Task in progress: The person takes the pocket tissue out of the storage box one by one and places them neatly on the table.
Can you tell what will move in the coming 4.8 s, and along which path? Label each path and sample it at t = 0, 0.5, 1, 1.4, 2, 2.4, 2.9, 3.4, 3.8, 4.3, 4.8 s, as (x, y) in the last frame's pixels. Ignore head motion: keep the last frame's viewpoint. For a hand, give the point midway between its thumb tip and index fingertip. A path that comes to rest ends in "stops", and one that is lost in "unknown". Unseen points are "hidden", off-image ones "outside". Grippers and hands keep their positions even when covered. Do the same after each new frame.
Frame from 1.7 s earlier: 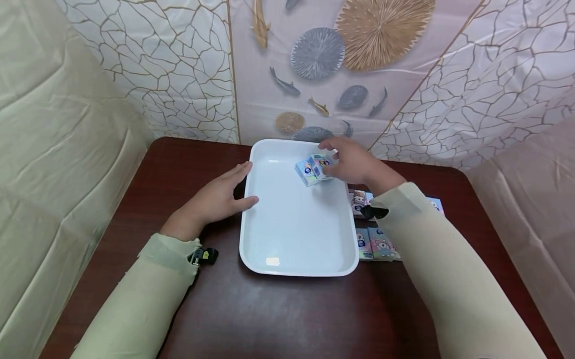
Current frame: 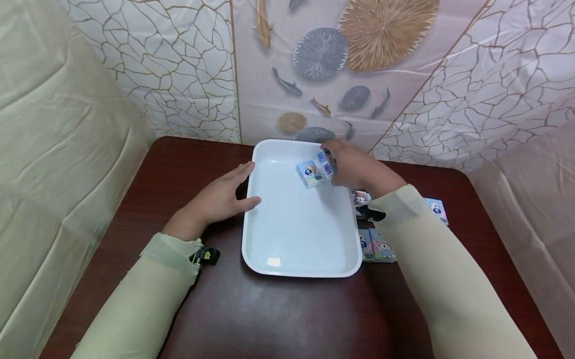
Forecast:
blue pocket tissue pack: (327, 163) (348, 173) (380, 203) (406, 222) (425, 242) stops
right hand: (333, 163) (352, 171) (380, 202) (404, 222) (425, 238) (421, 239) (419, 240) (405, 232) (376, 220) (347, 205) (328, 184)

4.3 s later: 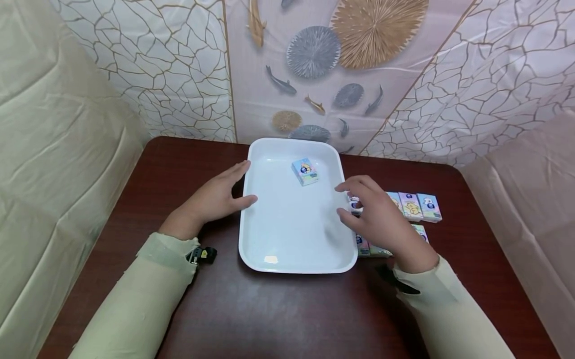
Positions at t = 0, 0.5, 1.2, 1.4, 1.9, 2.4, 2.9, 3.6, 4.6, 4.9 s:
blue pocket tissue pack: (305, 172) (305, 172) (305, 171) (304, 170) (302, 171) (301, 174) (305, 173) (349, 187) (427, 225) (440, 234)
right hand: (342, 201) (323, 181) (311, 167) (310, 168) (308, 169) (308, 172) (312, 172) (352, 186) (429, 225) (443, 232)

